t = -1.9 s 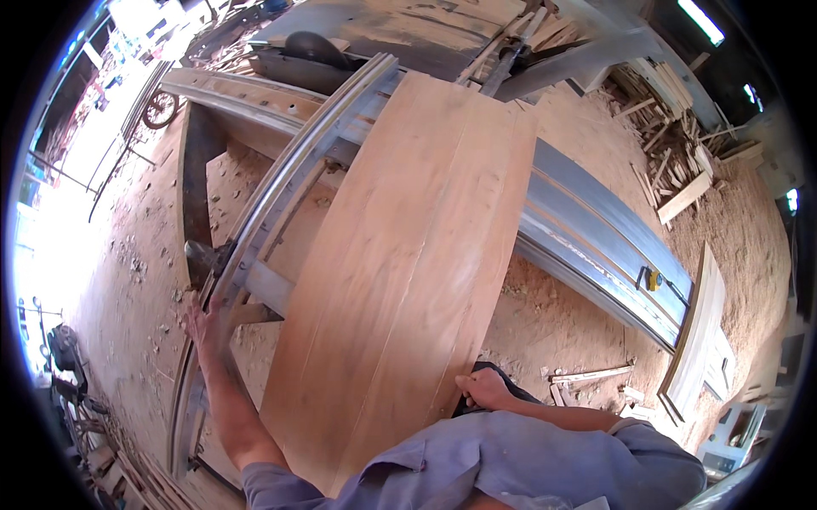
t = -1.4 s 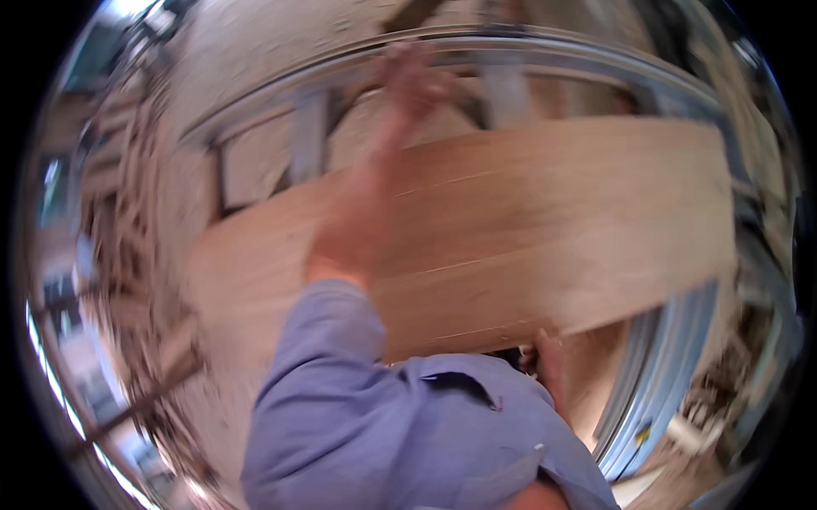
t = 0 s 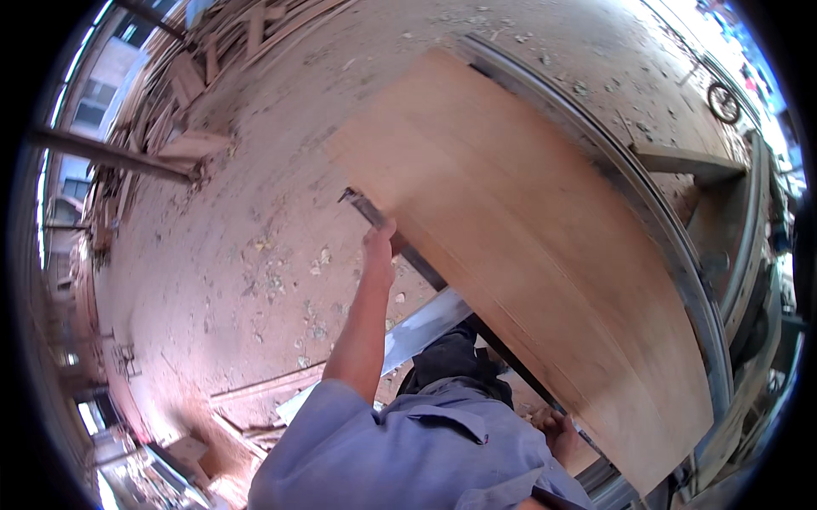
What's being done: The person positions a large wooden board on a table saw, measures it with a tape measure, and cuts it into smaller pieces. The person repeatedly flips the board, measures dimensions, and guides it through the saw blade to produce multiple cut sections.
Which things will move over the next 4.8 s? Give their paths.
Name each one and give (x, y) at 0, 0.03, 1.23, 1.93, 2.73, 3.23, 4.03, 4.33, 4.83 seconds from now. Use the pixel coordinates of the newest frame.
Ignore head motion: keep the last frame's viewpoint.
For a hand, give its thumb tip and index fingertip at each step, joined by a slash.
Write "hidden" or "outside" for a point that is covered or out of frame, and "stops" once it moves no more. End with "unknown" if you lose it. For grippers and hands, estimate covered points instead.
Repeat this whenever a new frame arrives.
large wooden board: (543, 249) (542, 251) (612, 336) (641, 326) (632, 353) (598, 329) (623, 367) (628, 366) (612, 319)
left hand: (393, 220)/(395, 219) (397, 222)/(400, 220) (464, 267)/(461, 259) (545, 317)/(551, 307) (537, 312)/(529, 302) (541, 312)/(525, 302) (549, 319)/(533, 310) (560, 323)/(548, 314) (551, 325)/(543, 313)
right hand: (573, 412)/(554, 414) (573, 412)/(555, 414) (605, 448)/(594, 445) (616, 444)/(610, 442) (644, 447)/(658, 441) (665, 456)/(676, 451) (633, 458)/(647, 449) (637, 459)/(649, 451) (647, 453)/(656, 444)

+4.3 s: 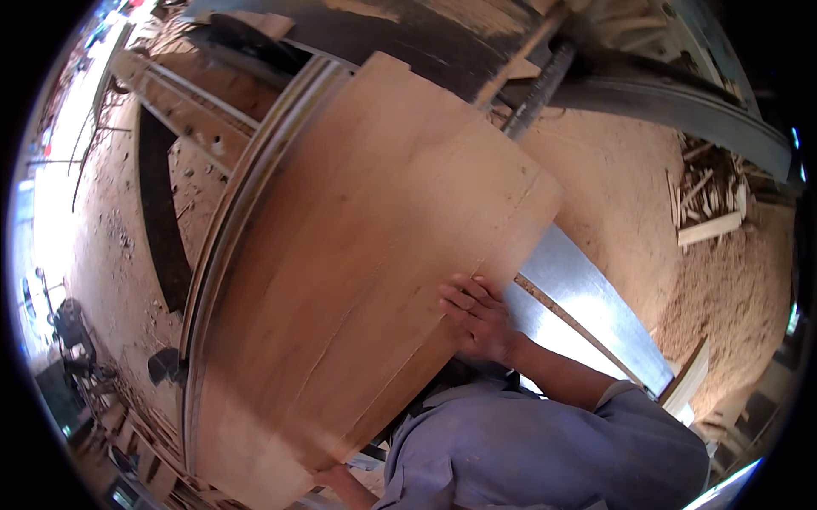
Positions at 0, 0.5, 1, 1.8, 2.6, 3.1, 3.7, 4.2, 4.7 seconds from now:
large wooden board: (357, 268) (305, 324) (297, 335) (312, 289) (309, 276) stops
yellow tape measure: (626, 388) (626, 388) (626, 388) (626, 388) (476, 411) outside (349, 507) outside (335, 465)
left hand: (302, 448)/(304, 441) (308, 447)/(307, 438) (312, 454)/(313, 443) (294, 460)/(293, 445) (395, 472)/(376, 450) (345, 493)/(336, 486) (358, 488)/(348, 477) (285, 508)/(285, 508) (315, 479)/(310, 474)
right hand: (464, 318)/(445, 304) (463, 276)/(444, 262) (480, 265)/(471, 241) (594, 358)/(616, 344) (489, 384)/(484, 364) (358, 497)/(348, 481) (365, 495)/(356, 482) (398, 438)/(402, 426) (335, 444)/(334, 434)

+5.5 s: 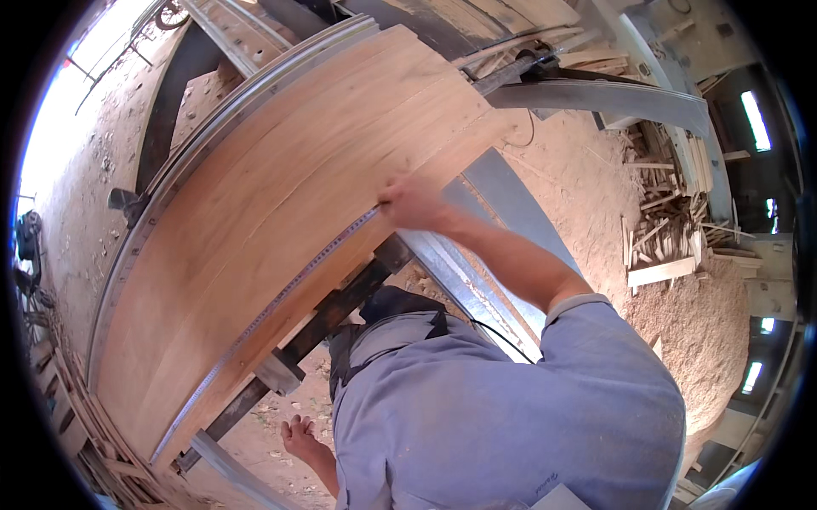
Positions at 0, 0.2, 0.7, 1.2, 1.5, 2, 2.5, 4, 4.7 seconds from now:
large wooden board: (274, 210) (274, 210) (274, 210) (274, 210) (274, 210) (282, 211) (286, 210) (273, 200) (229, 249)
yellow tape measure: (388, 204) (448, 142) (479, 112) (472, 115) (470, 127) (444, 240) (492, 211) (492, 211) hidden
sliding saw carriage with metal fence: (204, 127) (204, 127) (204, 127) (204, 127) (204, 127) (204, 127) (204, 127) (204, 127) (187, 123)
left hand: (290, 418)/(286, 414) (294, 402)/(283, 397) (308, 382)/(297, 379) (309, 370)/(295, 367) (307, 370)/(300, 367) (219, 404)/(220, 407) (216, 383)/(209, 380) (236, 372)/(236, 370) (242, 352)/(242, 349)
right hand: (382, 206)/(384, 205) (443, 149)/(438, 147) (468, 127)/(471, 123) (471, 124)/(471, 118) (468, 138)/(466, 130) (437, 258)/(437, 258) (424, 241)/(423, 218) (373, 189)/(367, 160) (396, 185)/(386, 161)

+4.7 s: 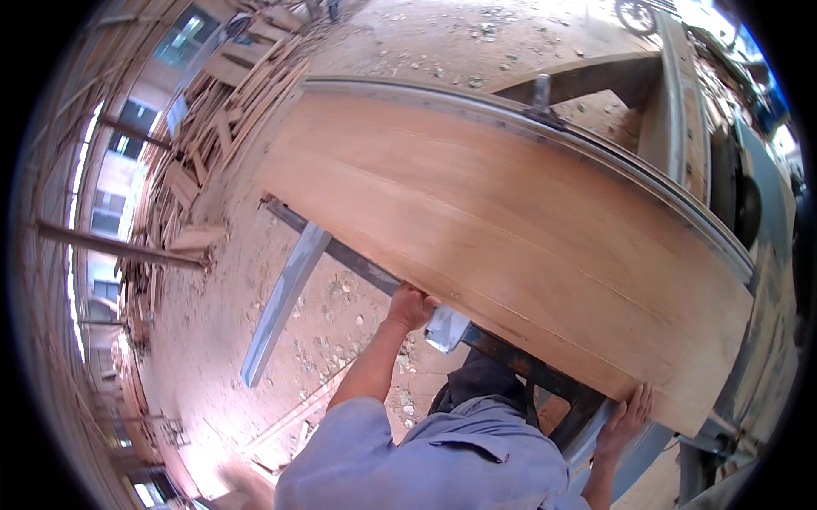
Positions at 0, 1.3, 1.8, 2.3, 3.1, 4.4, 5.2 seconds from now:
large wooden board: (511, 223) (607, 250) (607, 234) (599, 229) (579, 223) (519, 222) (553, 250)
sliding saw carriage with metal fence: (632, 166) (665, 168) (656, 152) (652, 152) (638, 140) (633, 170) (634, 162)
left hand: (440, 297)/(435, 286) (426, 252)/(423, 258) (438, 253)/(434, 255) (445, 250)/(443, 252) (450, 259)/(443, 262) (449, 269)/(439, 270) (404, 248)/(417, 246)
right hand: (626, 402)/(643, 385) (637, 349)/(664, 333) (635, 343)/(663, 330) (638, 342)/(665, 330) (643, 345)/(668, 331) (575, 456)/(589, 445) (639, 232)/(644, 218)

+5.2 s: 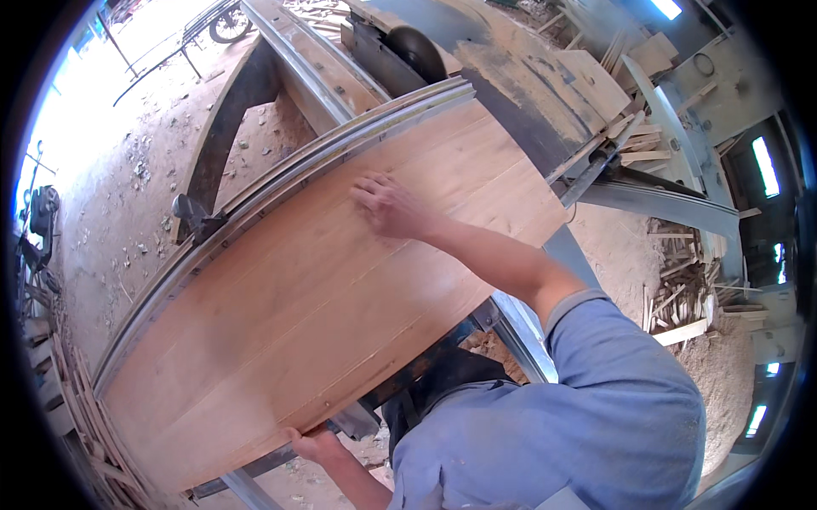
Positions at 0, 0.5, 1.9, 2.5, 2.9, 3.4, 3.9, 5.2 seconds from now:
large wooden board: (338, 293) (343, 300) outside outside (558, 457) (565, 393) (609, 328) (419, 304)
left hand: (281, 430)/(283, 415) (318, 440)/(303, 434) outside (386, 492)/(415, 468) (461, 460)/(471, 443) (498, 402)/(498, 397) (549, 384)/(556, 387) (289, 429)/(281, 407)
right hand: (365, 208)/(355, 194) (334, 206)/(347, 203) unknown

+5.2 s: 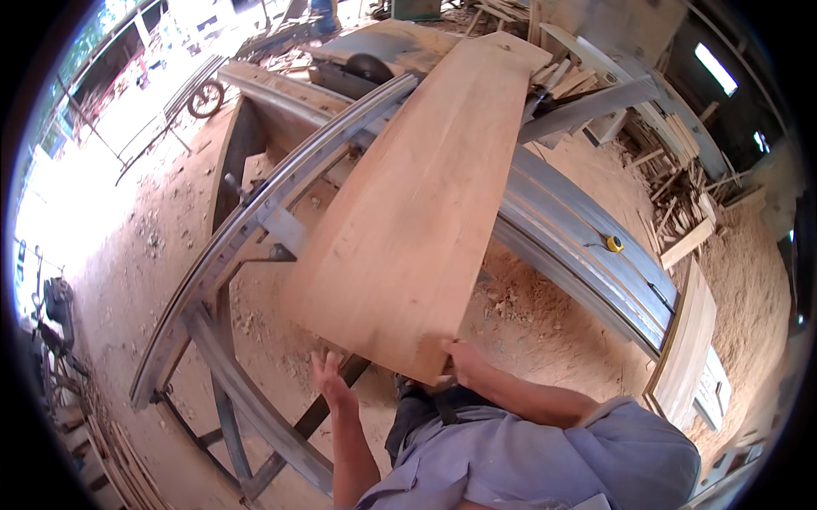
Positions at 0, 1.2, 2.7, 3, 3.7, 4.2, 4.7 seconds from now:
large wooden board: (415, 217) (412, 173) (397, 167) (385, 172) (384, 173) (387, 170) (389, 178)
left hand: (330, 355)/(320, 345) (334, 262)/(300, 269) (220, 230)/(220, 236) (223, 221)/(223, 222) (219, 221)/(220, 226) (216, 206)/(219, 220) (243, 205)/(235, 207)
right hand: (444, 344)/(438, 346) (452, 247)/(447, 257) (419, 230)/(405, 240) (414, 223)/(402, 238) (424, 218)/(411, 230) (424, 226)/(414, 233) (428, 225)/(421, 226)

